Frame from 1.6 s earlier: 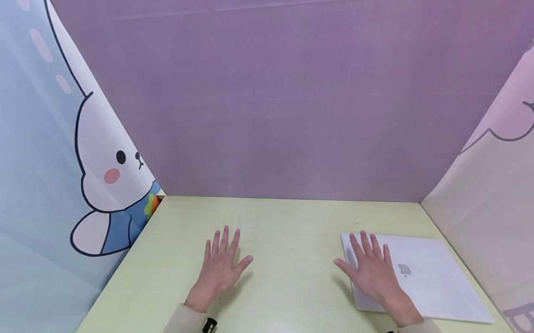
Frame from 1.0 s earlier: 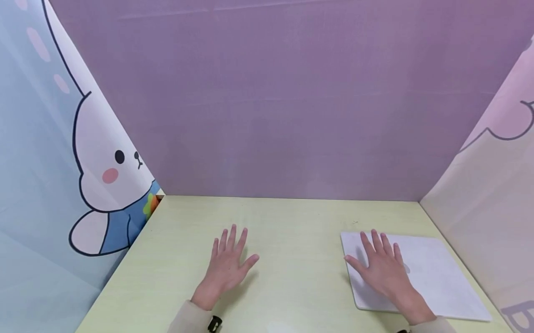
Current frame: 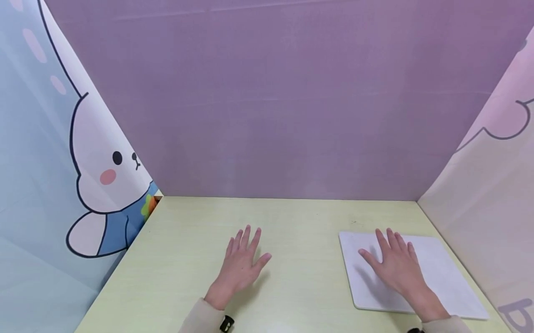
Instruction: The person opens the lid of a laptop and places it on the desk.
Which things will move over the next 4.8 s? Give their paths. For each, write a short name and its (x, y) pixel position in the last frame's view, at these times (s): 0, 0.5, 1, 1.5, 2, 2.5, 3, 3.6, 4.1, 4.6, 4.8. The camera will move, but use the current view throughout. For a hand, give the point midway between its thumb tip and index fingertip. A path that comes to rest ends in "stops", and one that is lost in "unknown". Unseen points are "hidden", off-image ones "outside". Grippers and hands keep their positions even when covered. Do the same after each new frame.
right hand: (369, 241) (378, 239) (389, 239) (399, 244) (412, 247) (424, 248) (434, 251) (438, 257) (441, 261) stops

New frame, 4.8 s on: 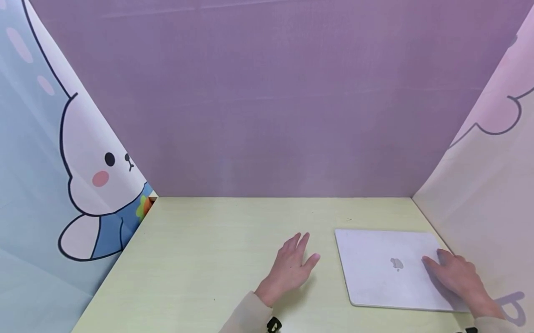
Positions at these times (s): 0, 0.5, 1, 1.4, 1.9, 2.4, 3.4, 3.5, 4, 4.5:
left hand: (310, 244) (316, 243) (322, 242) (327, 243) (332, 245) (337, 245) (344, 252) (344, 252) (349, 255) (351, 260)

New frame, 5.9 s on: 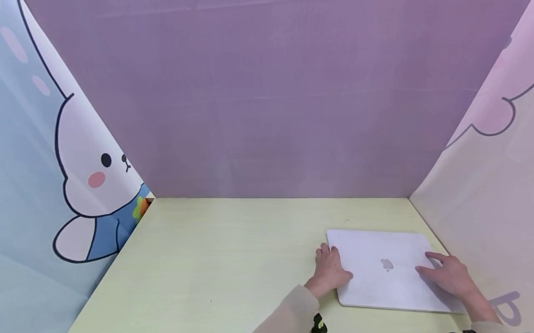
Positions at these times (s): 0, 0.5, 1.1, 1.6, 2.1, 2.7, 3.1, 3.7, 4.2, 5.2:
silver Apple laptop: (388, 267) (384, 271) (378, 270) (375, 270) (371, 270) (368, 269) (364, 270) (360, 269) (356, 270) (344, 269)
left hand: (342, 264) (337, 269) (333, 270) (329, 268) (325, 266) (321, 266) (319, 266) (314, 266) (309, 267) (297, 264)
right hand: (424, 260) (420, 266) (415, 266) (411, 265) (407, 265) (403, 264) (400, 265) (396, 265) (391, 265) (381, 266)

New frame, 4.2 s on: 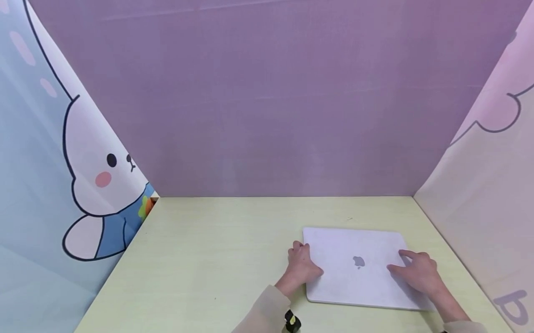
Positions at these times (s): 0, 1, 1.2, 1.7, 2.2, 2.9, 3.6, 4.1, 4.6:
silver Apple laptop: (360, 265) (348, 264) (346, 264) (340, 261) (336, 260) (328, 261) (320, 264) (315, 264) hidden
left hand: (313, 262) (302, 260) (300, 259) (295, 256) (290, 256) (283, 257) (275, 260) (270, 260) unknown
right hand: (395, 259) (385, 261) (383, 261) (378, 257) (373, 257) (363, 257) (356, 260) (352, 260) unknown

